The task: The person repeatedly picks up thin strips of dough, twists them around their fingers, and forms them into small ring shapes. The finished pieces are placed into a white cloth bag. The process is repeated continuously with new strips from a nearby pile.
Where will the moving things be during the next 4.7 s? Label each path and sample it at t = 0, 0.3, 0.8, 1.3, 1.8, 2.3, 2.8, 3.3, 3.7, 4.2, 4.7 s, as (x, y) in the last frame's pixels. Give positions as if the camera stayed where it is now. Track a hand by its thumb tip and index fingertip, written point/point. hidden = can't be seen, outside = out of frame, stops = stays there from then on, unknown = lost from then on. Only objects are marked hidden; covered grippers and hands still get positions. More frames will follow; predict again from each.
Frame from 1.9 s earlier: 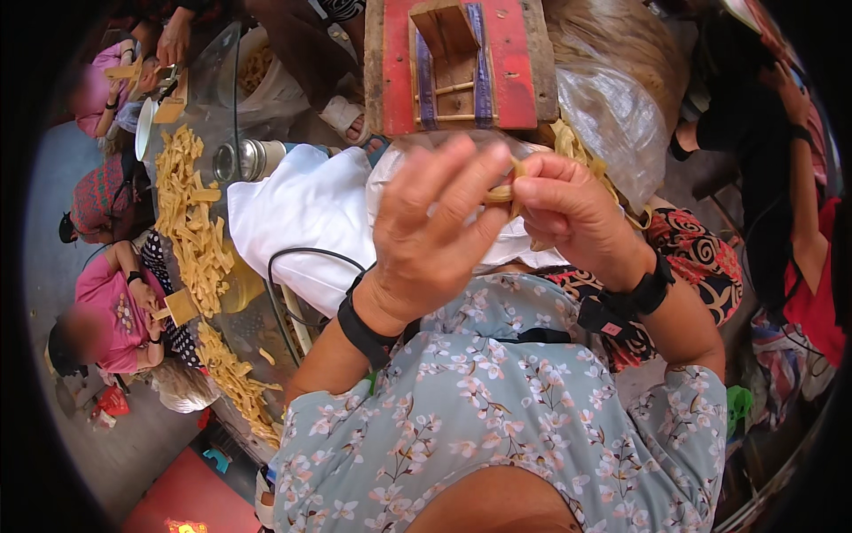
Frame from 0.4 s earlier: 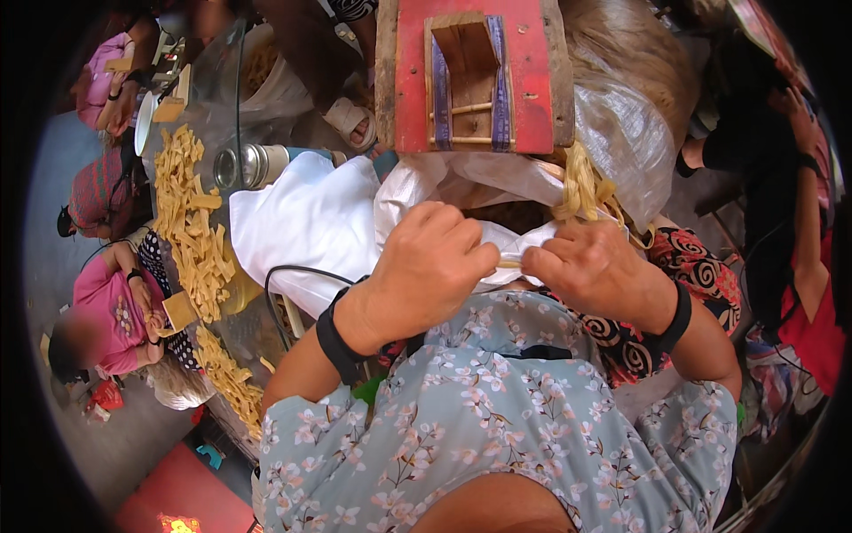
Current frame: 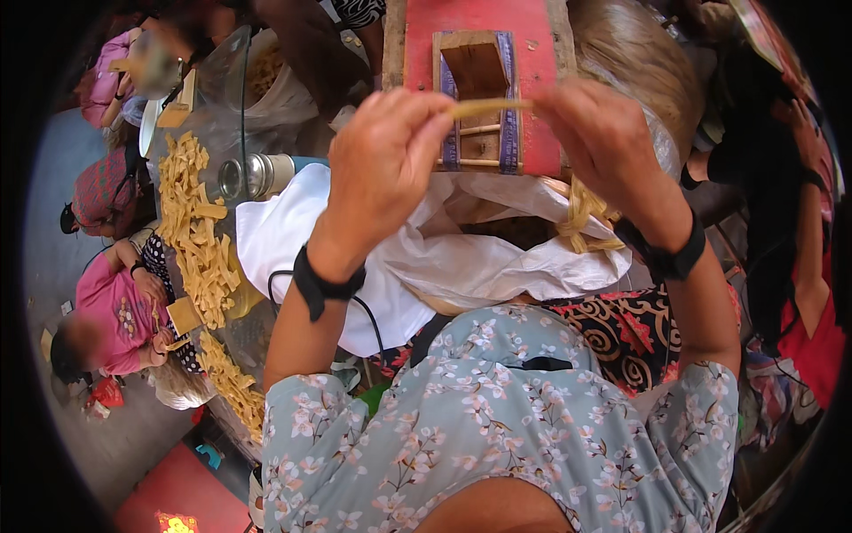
long pale yellow dough strip: (490, 105) (540, 102) (521, 243) (526, 250) (516, 262) (513, 253) (502, 246) (496, 245) (516, 267) (491, 137) (524, 159)
left hand: (444, 123)/(444, 112) (431, 143)/(433, 129) (490, 265)/(496, 282) (495, 294)/(520, 280) (489, 262)/(500, 245) (505, 274)/(498, 257) (438, 225)/(442, 223) (485, 253)/(484, 225) (487, 274)/(500, 239) (445, 156)/(447, 142) (441, 163)/(431, 134)
right hand: (545, 117)/(546, 113) (561, 127)/(555, 117) (550, 214)/(535, 197) (535, 279)/(518, 297) (538, 259)/(530, 261) (519, 268)/(494, 225) (533, 259)/(527, 246) (536, 274)/(528, 258) (535, 279)/(537, 270) (540, 146)/(546, 141) (558, 168)/(556, 157)

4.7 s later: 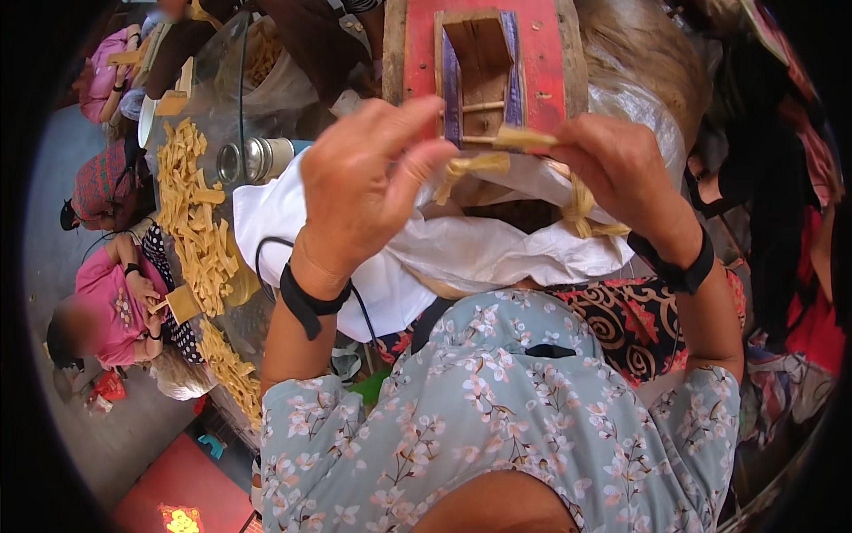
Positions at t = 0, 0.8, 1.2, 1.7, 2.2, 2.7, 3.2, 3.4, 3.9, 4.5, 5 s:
long pale yellow dough strip: (527, 139) (492, 228) (530, 229) (529, 207) (498, 216) (511, 248) (505, 107) (487, 74) (512, 209) (521, 222) (515, 224)
left hand: (441, 141)/(430, 111) (497, 313)/(487, 287) (510, 263)/(516, 254) (491, 242)/(497, 229) (453, 208)/(454, 209) (483, 254)/(492, 231) (457, 125)/(454, 109) (440, 83)/(439, 78) (487, 207)/(497, 225) (510, 263)/(518, 245) (486, 228)/(491, 209)
right hand: (562, 148)/(560, 137) (520, 275)/(497, 269) (534, 226)/(531, 255) (534, 215)/(517, 179) (547, 229)/(524, 174) (543, 254)/(544, 248) (561, 124)/(552, 108) (547, 85)/(545, 77) (538, 199)/(524, 175) (528, 231)/(527, 260) (535, 221)/(527, 226)

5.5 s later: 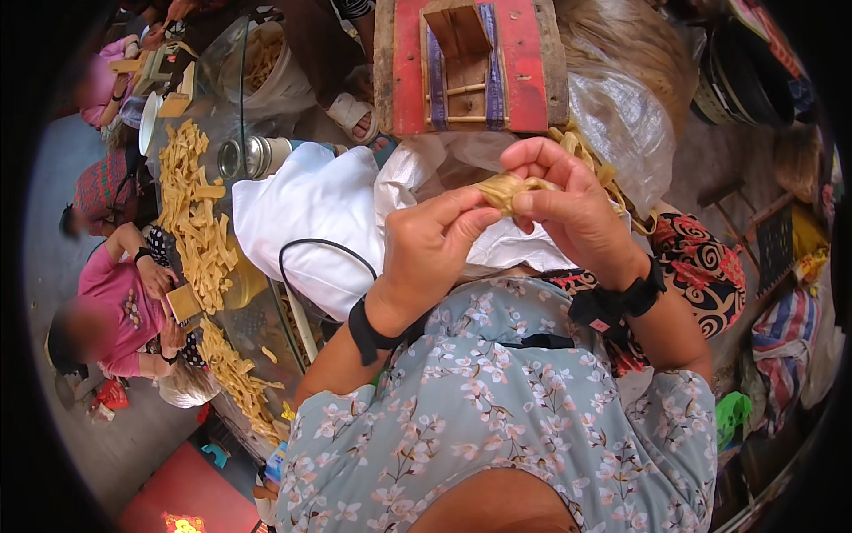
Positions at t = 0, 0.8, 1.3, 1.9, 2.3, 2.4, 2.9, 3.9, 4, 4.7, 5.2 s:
long pale yellow dough strip: (507, 192) (499, 195) (501, 195) (537, 107) (503, 196) (339, 128) hidden hidden hidden hidden hidden
long pale yellow dough strip: hidden hidden hidden hidden hidden hidden (576, 170) (649, 103) (674, 120) (723, 233) (573, 208)
left hand: (494, 210)/(486, 197) (415, 177)/(411, 148) (461, 195)/(465, 183) (460, 164)/(455, 135) (463, 200)/(467, 201) (323, 176)/(352, 180) (427, 179)/(444, 146) (582, 272)/(592, 255) (549, 252)/(552, 236) (515, 274)/(524, 233) (525, 274)/(553, 238)
right hand: (515, 197)/(501, 162) (544, 224)/(559, 213) (535, 205)/(539, 191) (558, 124)/(560, 112) (523, 203)/(511, 178) (547, 186)/(533, 160) (588, 164)/(596, 166) (709, 132)/(670, 91) (745, 135)/(712, 100) (801, 162)/(798, 124) (597, 219)/(569, 188)

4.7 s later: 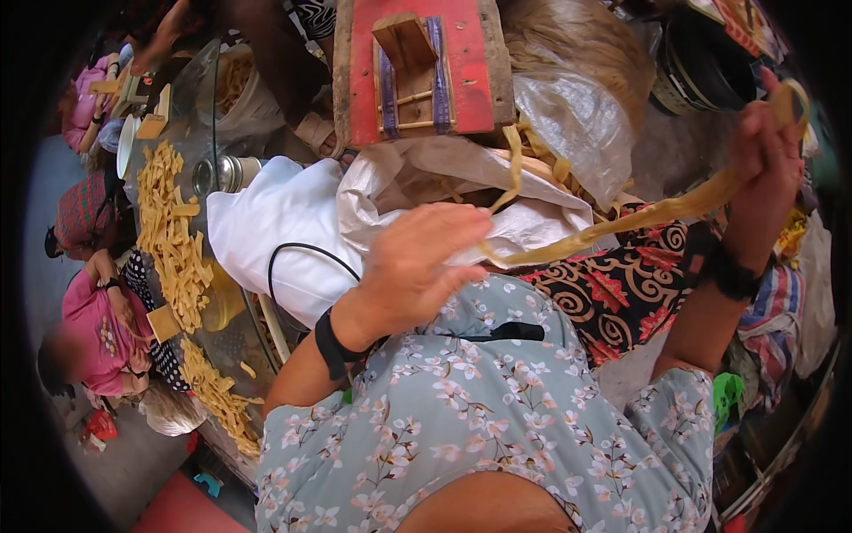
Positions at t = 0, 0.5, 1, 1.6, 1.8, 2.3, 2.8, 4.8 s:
long pale yellow dough strip: (679, 205) (519, 197) (485, 212) (454, 174) (474, 201) (466, 199) (469, 207) (438, 171)
left hand: (470, 266)/(475, 226) (479, 264)/(508, 231) (438, 253)/(453, 259) (449, 233)/(449, 209) (467, 242)/(469, 223) (424, 218)/(421, 194) (457, 226)/(451, 235) (405, 148)/(424, 150)
right hand: (751, 121)/(744, 85) (545, 205)/(510, 176) (534, 176)/(514, 149) (462, 197)/(461, 229) (469, 214)/(476, 245) (482, 197)/(471, 196) (468, 212)/(448, 176) (482, 149)/(470, 133)

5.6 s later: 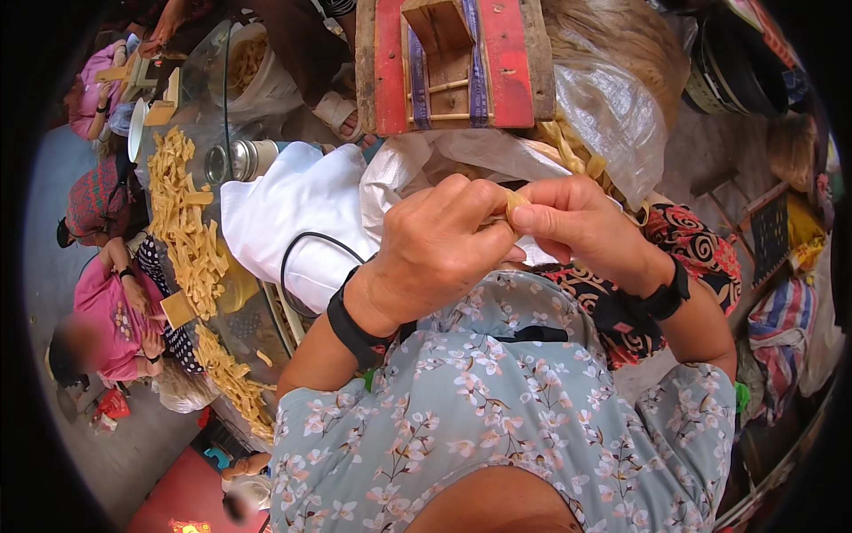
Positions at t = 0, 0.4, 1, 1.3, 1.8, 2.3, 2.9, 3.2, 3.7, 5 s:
long pale yellow dough strip: (514, 204) (502, 202) (496, 197) (489, 198) (513, 254) (457, 49) (478, 167) (424, 165) (508, 207) (481, 202)
left hand: (505, 256)/(494, 237) (465, 199)/(473, 188) (494, 222)/(484, 212) (442, 200)/(441, 191) (467, 252)/(475, 242) (406, 59)/(410, 57) (472, 188)/(476, 182) (342, 238)/(425, 247) (488, 239)/(498, 230) (429, 190)/(432, 189)
right hand: (512, 203)/(513, 238) (514, 196)/(499, 199) (503, 208)/(484, 152) (543, 212)/(533, 185) (546, 256)/(556, 253) (497, 47)/(508, 47) (497, 168)/(507, 155) (535, 167)/(517, 149) (507, 207)/(505, 232) (532, 212)/(520, 188)

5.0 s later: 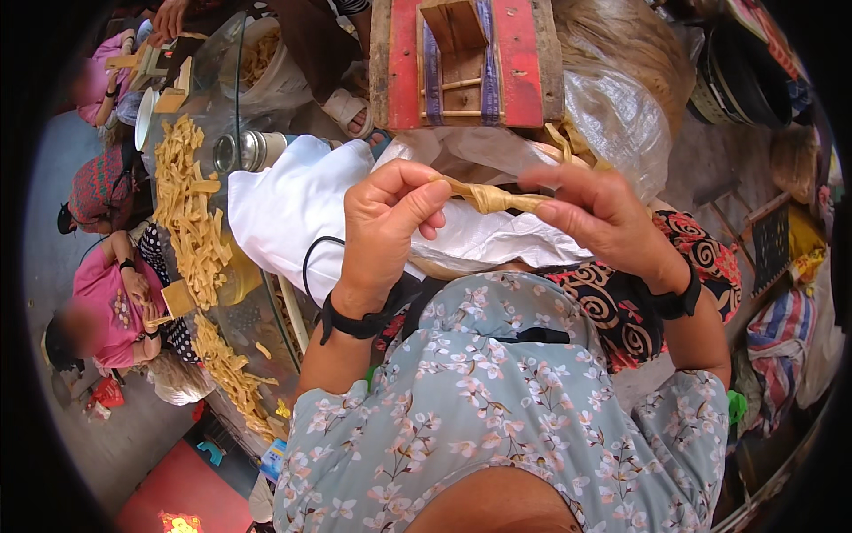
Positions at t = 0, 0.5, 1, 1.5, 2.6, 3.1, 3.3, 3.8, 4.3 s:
long pale yellow dough strip: (490, 199) (515, 239) (479, 80) (522, 114) (525, 210) (513, 214) (510, 201) (514, 203) (510, 195)
left hand: (439, 185)/(442, 185) (492, 250)/(507, 218) (436, 89)/(438, 83) (439, 136)/(437, 107) (508, 258)/(503, 243) (496, 228)/(495, 205) (471, 211)/(479, 192) (495, 221)/(489, 215) (451, 202)/(446, 162)
right hand: (540, 211)/(528, 187) (544, 249)/(549, 242) (532, 95)/(531, 83) (552, 119)/(540, 99) (524, 234)/(514, 257) (541, 203)/(528, 216) (530, 204)/(522, 199) (516, 216)/(492, 171) (548, 212)/(544, 199)

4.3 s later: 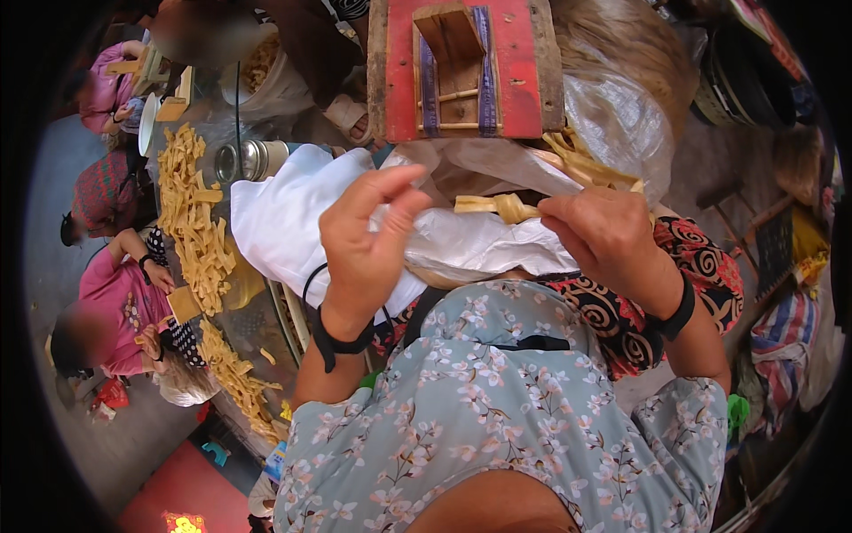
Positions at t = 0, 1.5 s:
left hand: (448, 215)/(443, 174) (492, 216)/(504, 239)
right hand: (546, 223)/(542, 210) (537, 180)/(531, 166)

